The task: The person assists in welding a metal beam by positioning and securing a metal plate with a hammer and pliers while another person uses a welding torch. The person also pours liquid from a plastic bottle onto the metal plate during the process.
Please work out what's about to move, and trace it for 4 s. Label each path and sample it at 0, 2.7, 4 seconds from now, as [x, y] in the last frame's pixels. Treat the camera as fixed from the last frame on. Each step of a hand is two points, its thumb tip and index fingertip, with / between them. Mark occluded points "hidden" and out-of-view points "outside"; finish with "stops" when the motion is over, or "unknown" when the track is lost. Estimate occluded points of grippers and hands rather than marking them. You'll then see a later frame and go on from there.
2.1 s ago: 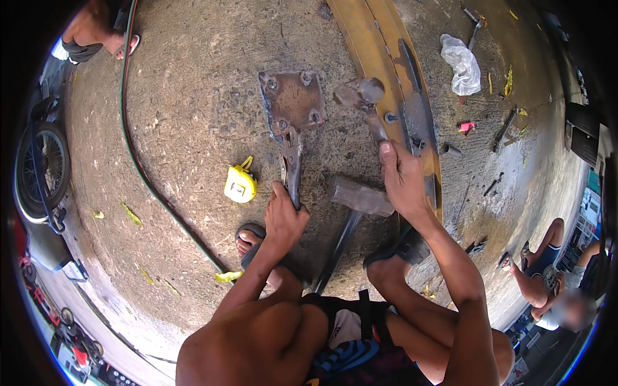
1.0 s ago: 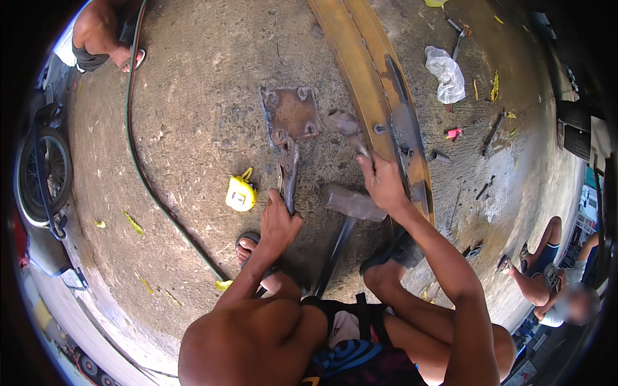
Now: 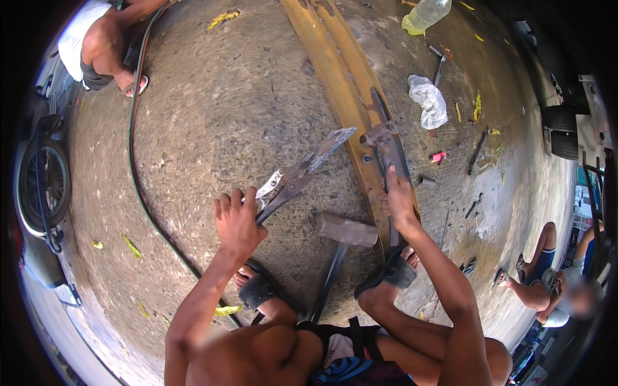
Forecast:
square rusty metal plate with four holes: [330, 147] [155, 255] [157, 278]
metal locking pliers: [281, 192] [173, 296] [149, 336]
clear plastic bottle with red cap: [427, 14] [299, 208] [192, 281]
left hand: [254, 226]/[252, 194] [201, 290]/[205, 293] [207, 297]/[181, 286]
right hand: [393, 164]/[386, 187] [316, 233]/[309, 209] [165, 324]/[158, 305]

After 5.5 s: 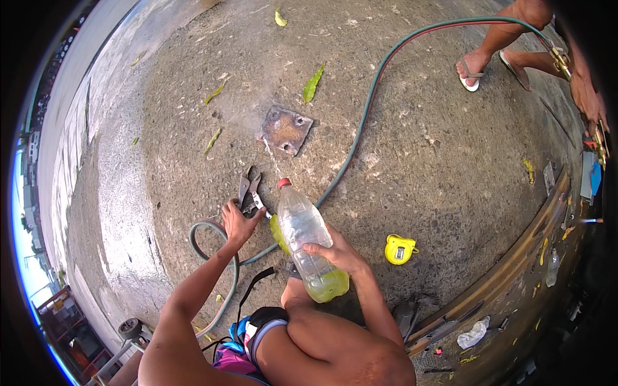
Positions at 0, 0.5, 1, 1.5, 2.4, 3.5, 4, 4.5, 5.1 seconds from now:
metal locking pliers: [249, 193] [246, 186] [242, 186] [197, 193] [159, 46] [212, 141] [216, 135] [213, 131] [212, 138]
clear plastic bottle with red cap: [307, 238] [300, 237] [303, 237] [304, 221] [273, 188] [209, 184] [206, 185] [210, 184] [224, 192]
left hand: [265, 210]/[234, 201] [260, 194]/[230, 191] [249, 192]/[220, 191] [223, 198]/[196, 194] [172, 67]/[164, 66] [203, 153]/[222, 144] [212, 153]/[230, 150] [214, 151]/[220, 152] [217, 148]/[222, 147]
right hand: [305, 247]/[309, 224] [294, 245]/[301, 221] [292, 238]/[298, 216] [290, 211]/[304, 204] [253, 181]/[288, 184] [194, 183]/[225, 190] [193, 183]/[221, 189] [197, 185]/[224, 188] [213, 191]/[239, 200]

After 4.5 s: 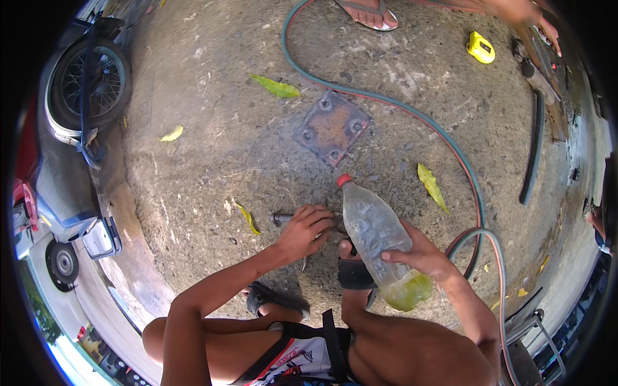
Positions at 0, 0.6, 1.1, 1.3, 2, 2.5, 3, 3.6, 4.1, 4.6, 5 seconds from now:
metal locking pliers: [309, 224] [331, 231] stops
clear plastic bottle with red cap: [380, 241] [396, 223] [369, 235] [374, 241] [391, 238] [378, 238] [371, 244] [371, 243] [371, 240] stops
left hand: [327, 234]/[332, 224] [324, 228]/[326, 221] [322, 218]/[325, 213] [315, 204]/[315, 197] [347, 141]/[308, 97] [317, 135]/[293, 108] [333, 149]/[319, 114] unknown
right hand: [382, 258]/[386, 225] [398, 234]/[405, 207] [368, 248]/[374, 217] [374, 253]/[380, 222] [399, 264]/[399, 228] [386, 261]/[387, 226] [376, 256]/[379, 228] [374, 257]/[379, 227] [375, 254]/[380, 225] stops

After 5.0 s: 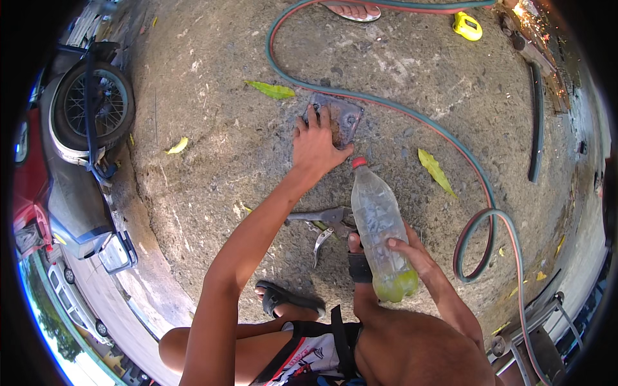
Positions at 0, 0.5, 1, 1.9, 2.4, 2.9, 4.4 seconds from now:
square rusty metal plate with four holes: [334, 123] [309, 121] [284, 106] [281, 106] [283, 109] [260, 136] hidden
clear plastic bottle with red cap: [381, 230] [370, 230] [339, 227] [339, 229] [350, 235] [331, 258] [322, 235]
left hand: [348, 149]/[321, 107] [305, 139]/[300, 113] [259, 104]/[259, 100] [261, 101]/[258, 95] [270, 106]/[263, 100] [253, 135]/[246, 131] [275, 114]/[271, 109]
right hand: [385, 242]/[388, 214] [368, 250]/[374, 213] [338, 248]/[340, 207] [341, 247]/[343, 206] [362, 255]/[348, 221] [337, 270]/[335, 231] [358, 213]/[359, 205]

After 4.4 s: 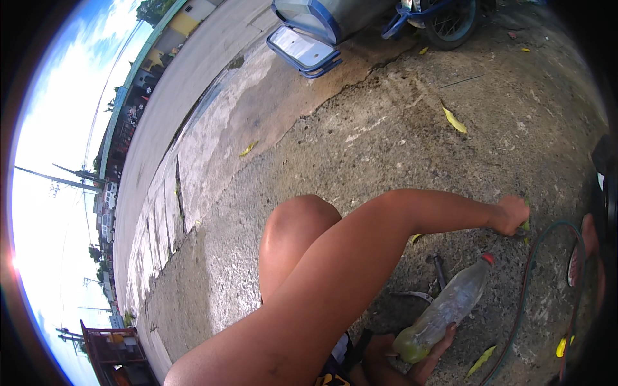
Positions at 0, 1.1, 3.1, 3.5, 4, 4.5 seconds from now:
square rusty metal plate with four holes: hidden hidden [502, 251] [507, 241] stops
metal locking pliers: [436, 280] [436, 280] [436, 280] [436, 287] [411, 302] [448, 290]
clear plastic bottle with red cap: [446, 307] [484, 326] [501, 349] stops
left hand: [510, 230]/[512, 225] [502, 237]/[512, 233] [484, 252]/[496, 250] [502, 241]/[508, 236] [508, 228]/[513, 223] [505, 235]/[513, 232]
right hand: [453, 321]/[446, 314] [461, 333]/[481, 332] [433, 333]/[452, 341] [419, 294]/[435, 266] [406, 306]/[408, 290] [440, 309]/[443, 298]

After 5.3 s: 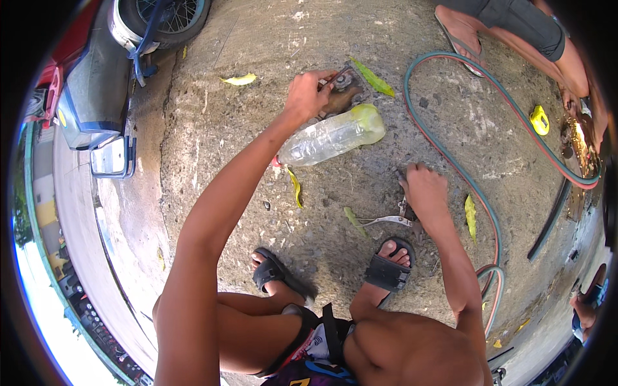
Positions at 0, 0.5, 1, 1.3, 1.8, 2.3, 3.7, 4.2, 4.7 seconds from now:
square rusty metal plate with four holes: [338, 95] [346, 95] [336, 95] [336, 94] [339, 95] [335, 97] [284, 117] stops
clear plastic bottle with red cap: [330, 137] [329, 149] [376, 227] [361, 233] [362, 241] [367, 240] [329, 254] stops
left hand: [332, 87]/[335, 73] [332, 88]/[339, 74] [324, 86]/[327, 68] [324, 87]/[324, 66] [324, 85]/[324, 65] [325, 90]/[324, 77] [273, 115]/[271, 99] [279, 117]/[272, 111] [273, 117]/[266, 106]
right hand: [394, 185]/[403, 173] [307, 153]/[293, 128] [389, 212]/[372, 210] [379, 220]/[361, 220] [382, 230]/[359, 225] [391, 226]/[363, 221] [339, 235]/[318, 240] stops

